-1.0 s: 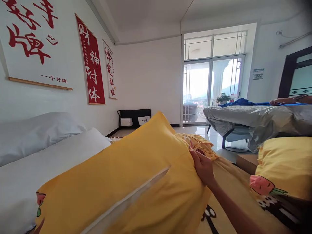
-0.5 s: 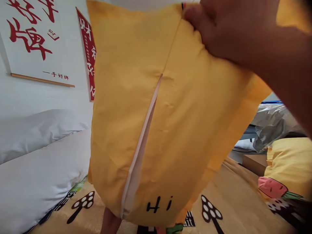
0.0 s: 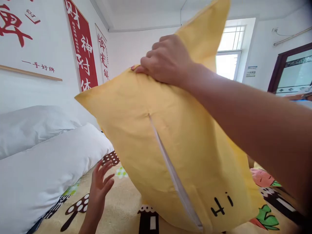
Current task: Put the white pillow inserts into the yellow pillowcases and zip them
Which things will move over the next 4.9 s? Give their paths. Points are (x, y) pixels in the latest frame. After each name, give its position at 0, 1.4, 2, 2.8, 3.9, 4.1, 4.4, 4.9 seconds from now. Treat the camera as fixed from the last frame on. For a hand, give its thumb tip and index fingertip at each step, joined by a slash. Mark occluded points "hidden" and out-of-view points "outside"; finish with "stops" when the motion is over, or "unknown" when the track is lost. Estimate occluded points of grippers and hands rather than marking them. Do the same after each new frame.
yellow pillowcase with white pillow inside: (178, 143) (143, 168) (151, 166) (152, 164) (153, 167) (153, 170) (155, 177) (155, 162)
left hand: (112, 175)/(103, 160) (143, 204)/(146, 202) (147, 166)/(158, 154) (147, 155)/(155, 152) (145, 141)/(147, 138) (160, 151)/(154, 147) (162, 151)/(154, 156) (132, 138)/(137, 134)
right hand: (131, 66)/(146, 65) (182, 126)/(185, 130) (194, 141)/(191, 138) (161, 154)/(159, 149) (174, 144)/(172, 142) (176, 143)/(172, 144) (175, 149)/(175, 152) (216, 152)/(210, 141)

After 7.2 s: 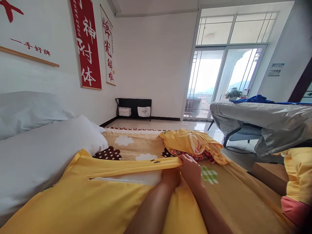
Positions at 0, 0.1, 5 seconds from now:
yellow pillowcase with white pillow inside: (115, 198) (120, 195) (135, 184)
left hand: (181, 173)/(182, 166) (184, 180)/(185, 172) (169, 192)/(172, 194)
right hand: (185, 163)/(179, 159) (189, 164)/(182, 159) (188, 155)/(188, 154)

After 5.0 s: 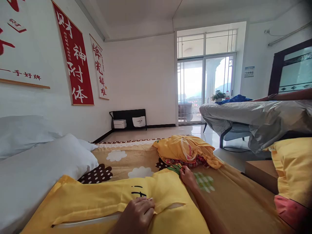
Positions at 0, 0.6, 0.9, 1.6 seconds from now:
yellow pillowcase with white pillow inside: (119, 208) (112, 218) outside outside
left hand: (152, 212)/(157, 214) (147, 212)/(149, 215) (147, 209)/(151, 207) (124, 217)/(133, 203)
right hand: (176, 165)/(178, 163) (171, 187)/(172, 182) (195, 217)/(185, 211) (195, 218)/(205, 231)

